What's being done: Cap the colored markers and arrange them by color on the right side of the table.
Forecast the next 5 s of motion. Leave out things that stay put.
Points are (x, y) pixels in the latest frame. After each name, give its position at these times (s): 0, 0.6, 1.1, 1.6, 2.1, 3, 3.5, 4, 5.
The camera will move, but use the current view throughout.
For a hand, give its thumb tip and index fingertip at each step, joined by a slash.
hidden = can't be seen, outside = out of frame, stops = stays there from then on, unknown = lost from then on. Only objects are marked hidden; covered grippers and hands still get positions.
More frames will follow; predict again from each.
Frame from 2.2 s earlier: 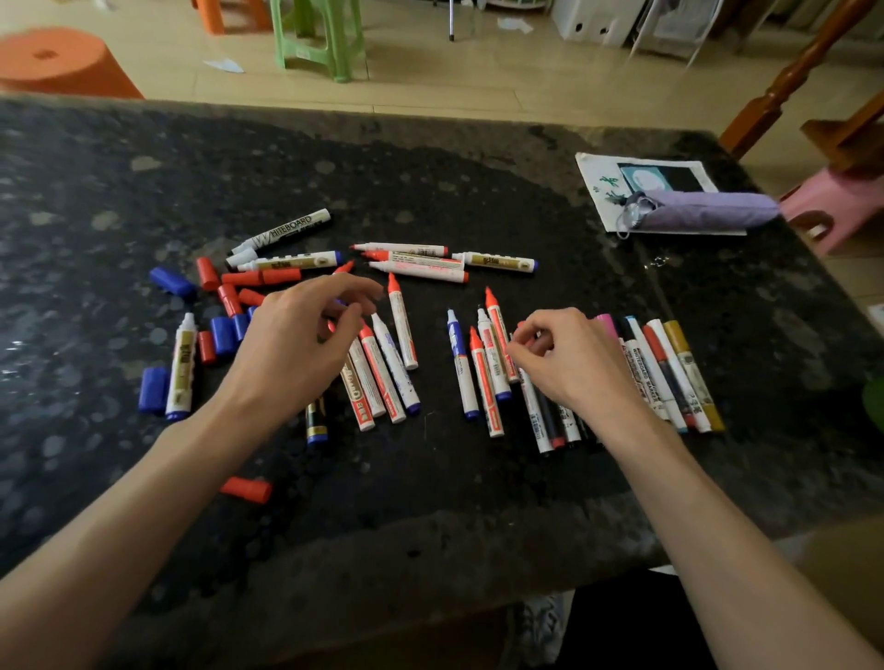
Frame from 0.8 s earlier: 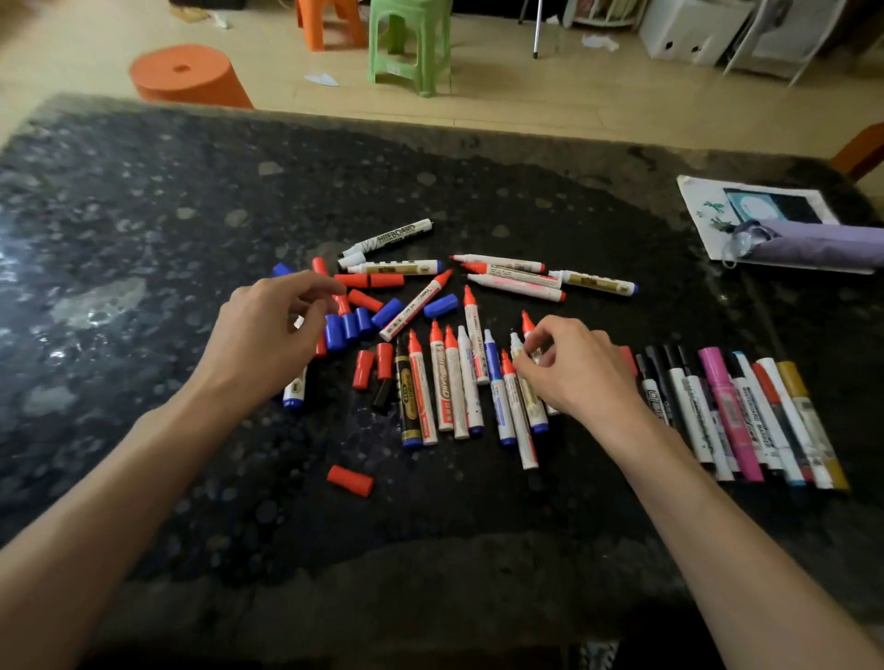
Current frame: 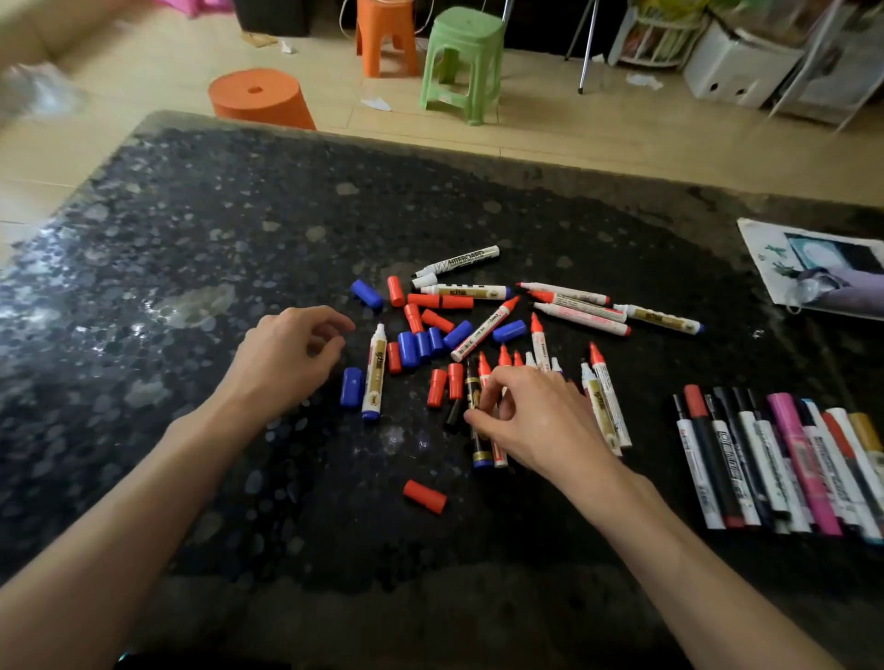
white whiteboard marker with black lettering: (459, 260) (459, 260) (459, 260) (459, 260) (449, 262) (578, 382) (588, 386) (583, 380) (703, 448)
black marker cap: (454, 414) (454, 414) (454, 414) (454, 414) (454, 414) (504, 394) (524, 383) (528, 375) (681, 412)
left hand: (337, 337)/(352, 327) (396, 373)/(355, 374) (390, 364)/(355, 375) (412, 349)/(370, 356) (414, 359)/(410, 354) (511, 415)/(510, 389) (525, 396)/(531, 375) (527, 375)/(537, 376) (582, 365)/(600, 329)
right hand: (463, 409)/(481, 403) (502, 393)/(511, 395) (615, 353)/(620, 335) (542, 313)/(539, 289) (454, 258)/(440, 250) (597, 387)/(570, 366) (603, 395)/(578, 369) (588, 384)/(576, 364) (673, 439)/(694, 426)

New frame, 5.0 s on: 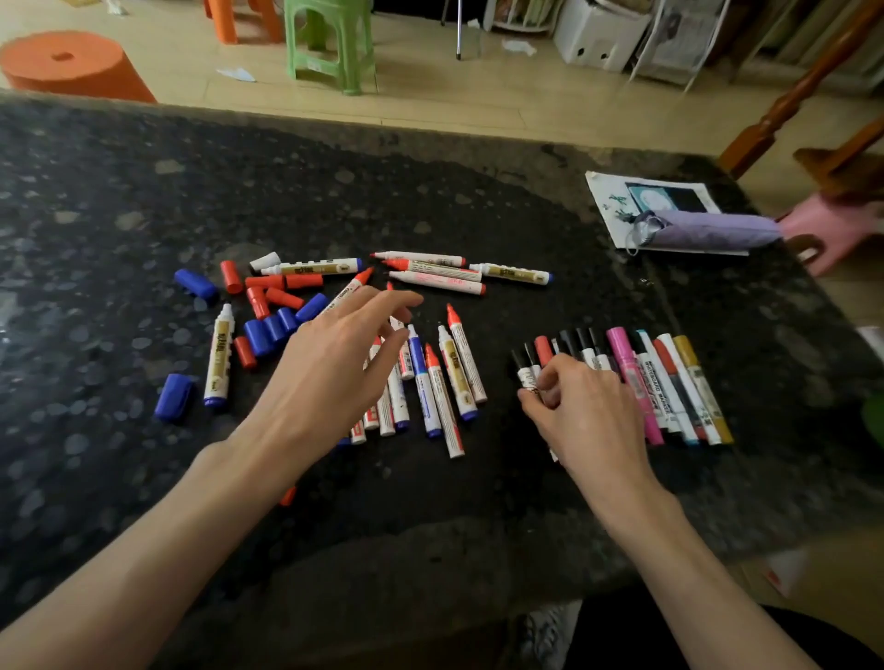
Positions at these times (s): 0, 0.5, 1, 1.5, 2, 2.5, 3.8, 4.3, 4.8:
white whiteboard marker with black lettering: (532, 390) (531, 406) (530, 423) (530, 442) stops
white marker with gold label and blue end: (457, 373) (457, 373) (453, 374) (363, 364) (240, 317) (221, 327) (274, 345) (525, 372) (502, 415)
wide blue marker cap: (362, 304) (362, 304) (362, 304) (362, 304) (362, 304) (358, 288) (367, 326) (534, 308) (488, 358)
left hand: (407, 327)/(423, 289) (326, 302)/(355, 278) (267, 308)/(302, 286) (371, 342)/(386, 352) (260, 311)/(257, 320) (254, 331)/(251, 322) (323, 344)/(330, 334) (394, 340)/(411, 307) (368, 320)/(395, 302)
right hand: (519, 386)/(538, 371) (478, 374)/(484, 352) (439, 363)/(463, 364) (375, 356)/(372, 373) (364, 314)/(355, 296) (359, 290)/(350, 277) (357, 329)/(349, 308) (526, 311)/(536, 285) (482, 362)/(495, 354)

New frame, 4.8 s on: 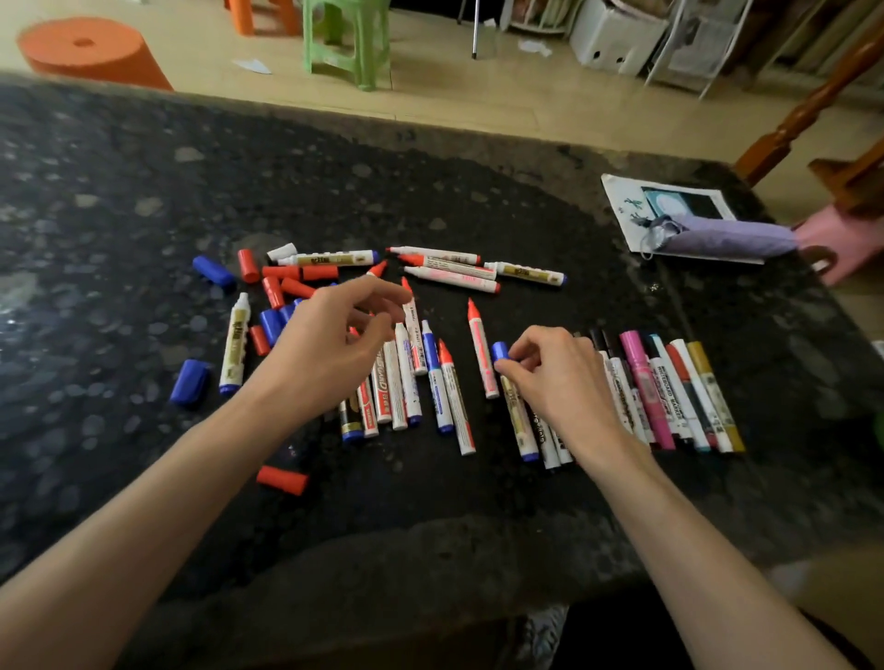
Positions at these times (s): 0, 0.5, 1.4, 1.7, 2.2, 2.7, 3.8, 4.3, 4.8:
marker with blue and white barrel: (437, 377) (437, 377) (442, 342) (428, 303) (434, 294) (428, 302) (447, 332) (438, 328) (421, 326)
wide blue marker cap: (272, 326) (272, 326) (283, 317) (298, 286) (337, 298) (349, 301) (280, 323) (266, 328) (266, 328)
left hand: (386, 313)/(413, 296) (233, 307)/(255, 293) (301, 321)/(272, 318) (312, 300)/(296, 285) (346, 312)/(351, 286) (355, 307)/(371, 296) (298, 325)/(283, 305) (172, 305)/(196, 293) (313, 317)/(300, 290)
right hand: (496, 360)/(508, 353) (454, 338)/(458, 326) (435, 350)/(457, 357) (435, 316)/(432, 304) (457, 301)/(441, 285) (440, 304)/(424, 285) (449, 335)/(452, 322) (443, 330)/(443, 322) (426, 328)/(425, 317)

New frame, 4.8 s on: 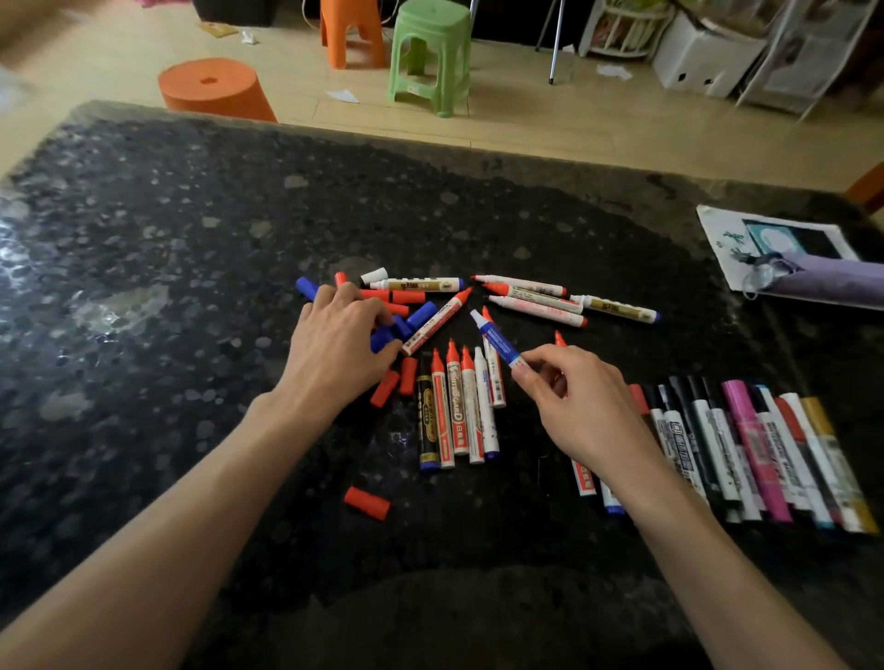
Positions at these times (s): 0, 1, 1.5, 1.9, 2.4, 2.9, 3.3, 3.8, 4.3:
marker with blue and white barrel: (515, 362) (538, 345) (536, 347) (533, 355) (554, 382) (526, 412) (673, 424) (672, 466) (664, 447)
slim blue marker cap: (381, 337) (434, 325) (444, 337) (450, 351) (464, 378) (451, 404) (624, 367) (643, 386) (639, 386)
left hand: (402, 342)/(391, 314) (446, 339)/(440, 313) (461, 351)/(451, 327) (464, 353)/(458, 357) (488, 388)/(480, 381) (451, 283)/(507, 320) (485, 307)/(513, 324) (441, 296)/(466, 288) (360, 321)/(384, 304)
right hand: (516, 362)/(514, 350) (537, 347)/(520, 337) (534, 350)/(518, 334) (529, 355)/(512, 332) (543, 381)/(520, 362) (514, 415)/(498, 387) (647, 420)/(653, 395) (627, 415)/(642, 390) (479, 412)/(498, 411)

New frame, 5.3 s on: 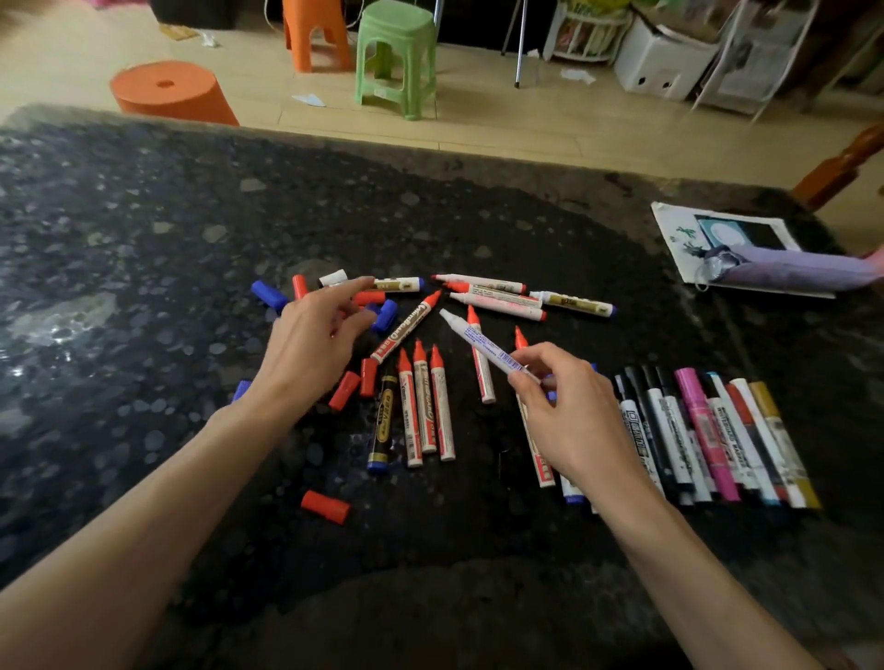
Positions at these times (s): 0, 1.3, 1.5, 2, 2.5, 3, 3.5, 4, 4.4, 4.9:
wide blue marker cap: (319, 351) (319, 351) (319, 351) (319, 351) (319, 351) (319, 351) (319, 351) (319, 351) (319, 351) (341, 326)
white marker with blue lettering: (490, 349) (447, 388) (444, 391) (442, 407) (594, 409) hidden hidden hidden (575, 440) (575, 440)
slim blue marker cap: (370, 312) (390, 389) (390, 392) (391, 397) (571, 371) hidden hidden hidden (561, 378) (561, 378)
white marker with gold label and blue end: (294, 366) (294, 366) (294, 366) (294, 366) (294, 366) (294, 366) (294, 366) (294, 366) (257, 353) (218, 326)
left hand: (366, 312)/(378, 290) (408, 293)/(466, 321) (411, 307)/(467, 327) (452, 325)/(465, 312) (457, 369)/(457, 328) (317, 343)/(331, 317) (345, 344)/(325, 315) (295, 333)/(268, 333) (301, 329)/(285, 347) (285, 317)/(289, 323)
right hand: (513, 368)/(506, 353) (463, 393)/(440, 366) (462, 397)/(443, 367) (445, 416)/(432, 386) (584, 407)/(593, 386) (542, 388)/(549, 377) (443, 370)/(446, 353) (445, 368)/(448, 353) (361, 363)/(363, 337) (338, 339)/(341, 320)

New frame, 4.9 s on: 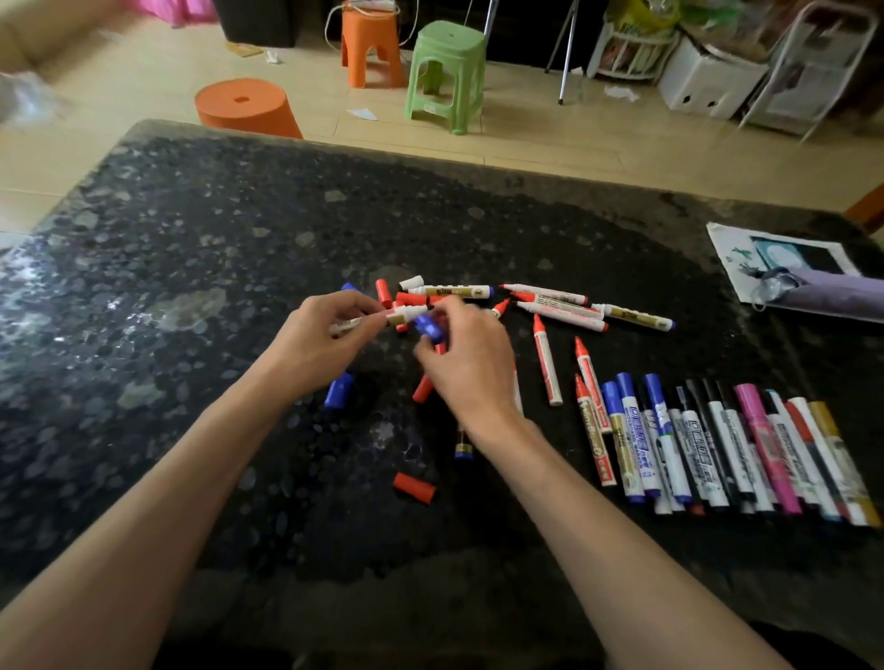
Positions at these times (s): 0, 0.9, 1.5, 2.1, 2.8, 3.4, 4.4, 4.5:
wide blue marker cap: (430, 327) (551, 345) (554, 342) (563, 347) (565, 357) (676, 327) (646, 390) (646, 390)
white marker with gold label and blue end: (377, 321) (499, 342) (511, 336) (529, 345) (524, 350) (633, 372) (662, 447) (662, 447)
left hand: (385, 316)/(387, 322) (491, 348)/(496, 338) (503, 345)/(512, 331) (526, 345)/(531, 345) (530, 349)/(538, 344) (542, 335)/(552, 310) (370, 401)/(320, 391) (359, 400)/(320, 393)
right hand: (424, 339)/(428, 322) (551, 353)/(547, 331) (557, 349)/(552, 324) (555, 352)/(547, 336) (542, 358)/(539, 342) (650, 330)/(640, 326) (482, 357)/(479, 333) (458, 343)/(457, 320)

